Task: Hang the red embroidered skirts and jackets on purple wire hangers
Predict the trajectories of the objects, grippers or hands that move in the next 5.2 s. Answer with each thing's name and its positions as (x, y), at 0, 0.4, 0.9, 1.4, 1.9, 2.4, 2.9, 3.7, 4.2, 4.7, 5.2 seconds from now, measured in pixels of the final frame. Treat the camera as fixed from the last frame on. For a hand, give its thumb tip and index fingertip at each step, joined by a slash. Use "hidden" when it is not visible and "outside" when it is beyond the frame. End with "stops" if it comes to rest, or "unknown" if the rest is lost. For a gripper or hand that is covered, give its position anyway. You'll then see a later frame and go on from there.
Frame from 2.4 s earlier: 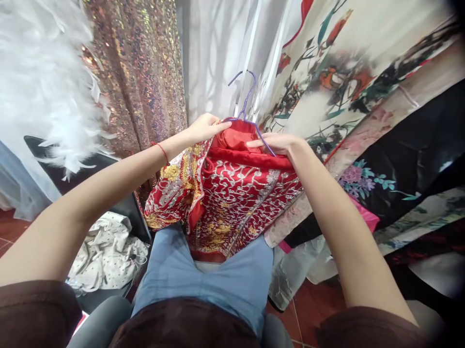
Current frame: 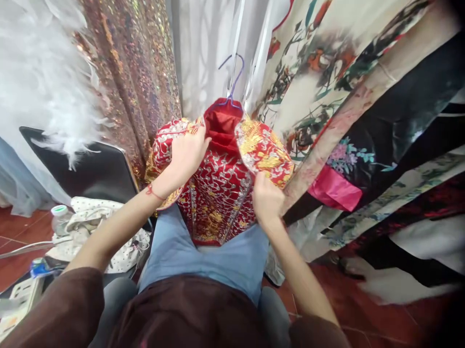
red embroidered jacket: (236, 145) (226, 157) (210, 147) (205, 142) (218, 166) (226, 159) (220, 167) (223, 168) (224, 166) (227, 168) (227, 162)
left hand: (207, 139)/(201, 132) (209, 145)/(202, 133) (241, 146)/(237, 134) (239, 123)/(235, 127) (204, 161)/(194, 160) (166, 137)/(172, 140) (179, 150)/(180, 154) (220, 168)/(221, 168) (210, 185)/(211, 185) (207, 212)/(203, 213) (203, 208)/(203, 207)
right hand: (260, 181)/(256, 174) (231, 176)/(239, 173) (274, 163)/(266, 178) (279, 145)/(266, 160) (230, 170)/(230, 172) (230, 152)/(231, 161) (199, 170)/(201, 176) (223, 167)/(220, 173) (225, 194)/(223, 196) (222, 213)/(221, 215) (216, 213)/(217, 212)

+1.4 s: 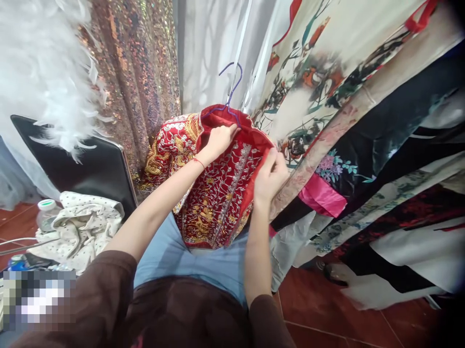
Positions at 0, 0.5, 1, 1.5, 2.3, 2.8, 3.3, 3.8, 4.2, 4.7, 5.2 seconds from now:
red embroidered jacket: (203, 145) (215, 169) (223, 163) (216, 170) (219, 171) (220, 169) (223, 171) (223, 165) stops
left hand: (237, 129)/(233, 133) (201, 163)/(191, 162) (166, 138)/(171, 140) (177, 151)/(178, 155) (216, 171)/(218, 171) (206, 187)/(206, 187) (201, 214)/(197, 215) (197, 209)/(197, 209) unknown
right hand: (273, 153)/(261, 166) (226, 174)/(226, 175) (227, 156)/(227, 165) (196, 172)/(197, 178) (219, 170)/(216, 176) (220, 197)/(218, 199) (215, 215)/(214, 217) (209, 215)/(210, 215) (212, 214)/(213, 215) (216, 215)/(224, 212) (216, 216)/(219, 214)

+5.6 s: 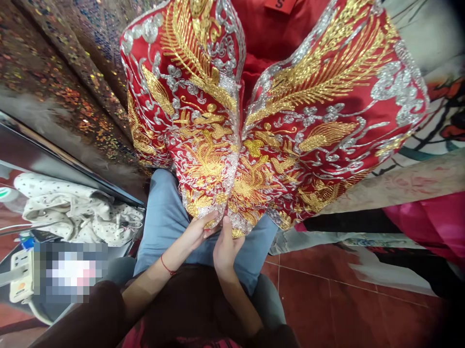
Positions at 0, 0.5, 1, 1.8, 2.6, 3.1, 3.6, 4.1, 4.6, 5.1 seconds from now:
left hand: (218, 212)/(214, 217) (223, 213)/(215, 217) (226, 216)/(219, 218) (224, 205)/(220, 194) (215, 205)/(207, 191) (215, 211)/(210, 197) (213, 220)/(209, 205) (206, 222)/(206, 229) (217, 196)/(214, 202) (215, 201)/(210, 210)
right hand: (225, 217)/(230, 210) (228, 216)/(229, 211) (231, 213)/(232, 209) (227, 209)/(227, 204) (224, 214)/(220, 206) (221, 208)/(218, 208) (228, 198)/(224, 196) (233, 184)/(228, 181) (219, 199)/(213, 192) (241, 128)/(237, 114)

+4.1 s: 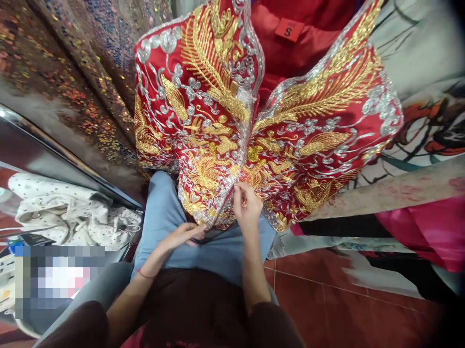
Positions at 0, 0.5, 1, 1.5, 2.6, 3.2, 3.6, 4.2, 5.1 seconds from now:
red embroidered jacket: (248, 130) (247, 130) (242, 134) (243, 131) (249, 151) (249, 148) (248, 137) (251, 132) (242, 147)
left hand: (207, 225)/(207, 232) (219, 200)/(216, 206) (217, 205)/(211, 213) (205, 132)/(201, 128) (164, 51)/(158, 69) (165, 72)/(151, 83) (174, 75)/(160, 91) (174, 81)/(162, 95) (221, 169)/(214, 177)
right hand: (236, 188)/(231, 185) (222, 203)/(216, 196) (252, 136)/(249, 124) (248, 137)/(235, 123) (362, 131)/(366, 130) (364, 135)/(358, 141) (337, 127)/(357, 123) (259, 132)/(247, 145) (220, 177)/(216, 187)

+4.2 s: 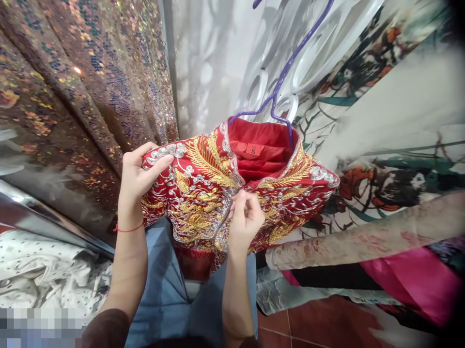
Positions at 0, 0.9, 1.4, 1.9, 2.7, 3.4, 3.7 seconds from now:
red embroidered jacket: (234, 193) (232, 193) (232, 189) (228, 192) (236, 195) (271, 234) (287, 251)
left hand: (172, 158)/(161, 165) (213, 215)/(206, 223) (192, 213)/(190, 218) (208, 198)/(186, 188) (106, 127)/(113, 118) (196, 151)/(188, 152) (182, 149)/(181, 152)
right hand: (241, 194)/(233, 202) (212, 223)/(209, 232) (215, 234)/(210, 240) (258, 180)/(272, 163) (273, 150)/(274, 149) (291, 170)/(278, 167) (327, 178)/(314, 182)

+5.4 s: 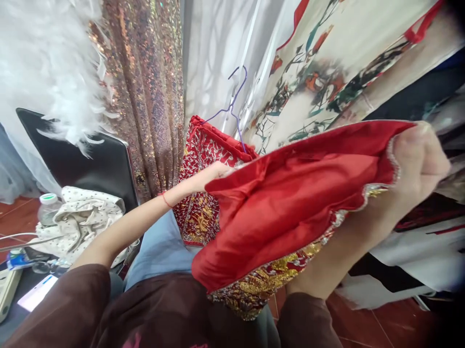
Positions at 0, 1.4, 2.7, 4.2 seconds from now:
red embroidered jacket: (287, 213) (188, 176) (81, 138) (16, 130)
left hand: (236, 183)/(221, 183) (191, 111)/(183, 103) (73, 170)/(79, 174) (19, 153)/(35, 165)
right hand: (414, 118)/(375, 159) (203, 84)/(198, 102) (104, 154)/(67, 132) (108, 163)/(83, 125)

